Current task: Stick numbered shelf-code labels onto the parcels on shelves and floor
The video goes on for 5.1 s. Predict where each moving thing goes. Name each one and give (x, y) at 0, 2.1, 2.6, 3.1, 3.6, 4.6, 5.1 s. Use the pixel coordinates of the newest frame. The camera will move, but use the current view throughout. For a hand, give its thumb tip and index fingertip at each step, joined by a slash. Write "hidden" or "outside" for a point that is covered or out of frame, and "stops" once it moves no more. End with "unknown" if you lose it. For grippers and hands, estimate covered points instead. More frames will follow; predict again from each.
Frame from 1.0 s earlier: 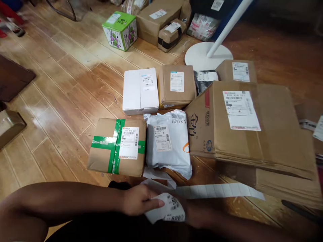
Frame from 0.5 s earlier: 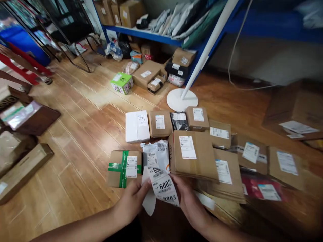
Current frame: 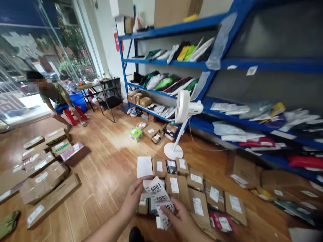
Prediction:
strip of numbered labels: (159, 198) outside (18, 155) (74, 127) (115, 112) (149, 128) (149, 132)
label numbered 6001: (155, 187) hidden hidden hidden hidden (151, 128) (152, 131)
label numbered 6003: (167, 208) hidden hidden hidden hidden (148, 129) (149, 132)
left hand: (148, 181)/(153, 179) outside unknown

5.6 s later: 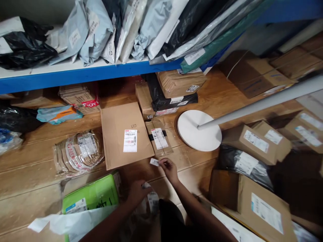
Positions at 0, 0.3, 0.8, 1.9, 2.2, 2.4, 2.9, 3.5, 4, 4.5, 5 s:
strip of numbered labels: (150, 200) (153, 201) (145, 194) (140, 201) (124, 222) outside (80, 234) (91, 226) (86, 209) (73, 201) (46, 229)
rounded taped cardboard parcel: (78, 153) (78, 153) (78, 153) (78, 153) (78, 153) (78, 153) (78, 153) (78, 153) (85, 153) (76, 156) (75, 159)
label numbered 6001: (155, 162) (164, 157) hidden hidden hidden hidden hidden hidden hidden hidden hidden
label numbered 6003: (144, 188) (145, 189) (147, 190) hidden hidden (108, 238) (84, 203) (94, 174) (104, 156) (96, 163) hidden
label numbered 6004: hidden hidden (146, 201) (143, 198) (128, 224) outside (87, 217) hidden hidden hidden hidden
left hand: (151, 186)/(148, 190) (156, 191)/(153, 195) (144, 173)/(148, 179) (141, 184)/(140, 185) unknown
right hand: (158, 163)/(159, 164) (163, 157)/(166, 158) (155, 162)/(152, 163) (141, 171)/(142, 171) (143, 161)/(146, 162) (140, 164)/(144, 164) (83, 210)/(86, 204) (97, 166)/(101, 166) (104, 154)/(109, 152) (100, 159)/(99, 161) (99, 158)/(98, 152)

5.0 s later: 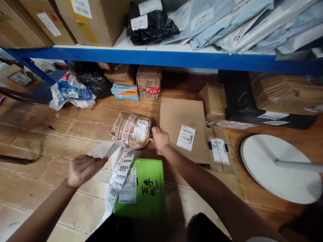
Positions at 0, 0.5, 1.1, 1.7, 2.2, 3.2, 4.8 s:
strip of numbered labels: (119, 173) (110, 199) (106, 202) (106, 199) (106, 199) (96, 199) (106, 206)
label numbered 6004: hidden (120, 187) (119, 181) (116, 175) (120, 174) (147, 226) hidden
left hand: (102, 162)/(106, 161) (105, 178)/(104, 177) (108, 180)/(110, 157) (117, 181)/(117, 165) (117, 176)/(120, 175) (100, 187)/(96, 186) (123, 194)/(120, 186)
right hand: (151, 139)/(152, 134) (130, 199)/(128, 179) (123, 182)/(126, 180) (124, 184)/(126, 177) (124, 177)/(127, 170) (149, 226)/(154, 226) (166, 190)/(169, 194)

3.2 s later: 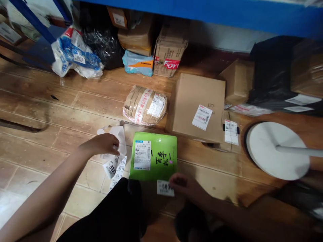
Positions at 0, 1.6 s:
strip of numbered labels: (115, 165) (122, 172)
left hand: (119, 155)/(115, 154) (139, 163)/(134, 157)
right hand: (168, 187)/(171, 188) (178, 162)/(179, 166)

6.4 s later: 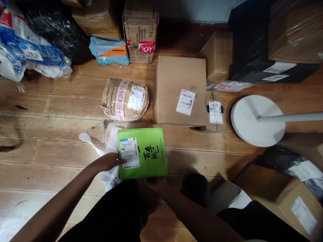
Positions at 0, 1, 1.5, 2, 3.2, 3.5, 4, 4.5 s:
left hand: (128, 161)/(124, 162) (127, 160)/(124, 162) (128, 160)/(125, 161) (122, 168)/(121, 164) unknown

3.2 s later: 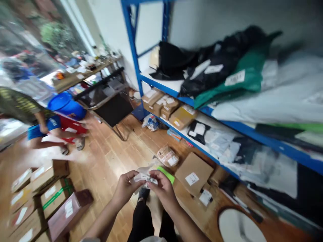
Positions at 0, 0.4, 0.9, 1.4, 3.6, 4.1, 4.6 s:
strip of numbered labels: (144, 179) outside outside outside outside outside outside
left hand: (146, 179)/(144, 179) outside outside outside outside outside outside
right hand: (149, 181)/(151, 173) outside outside outside unknown

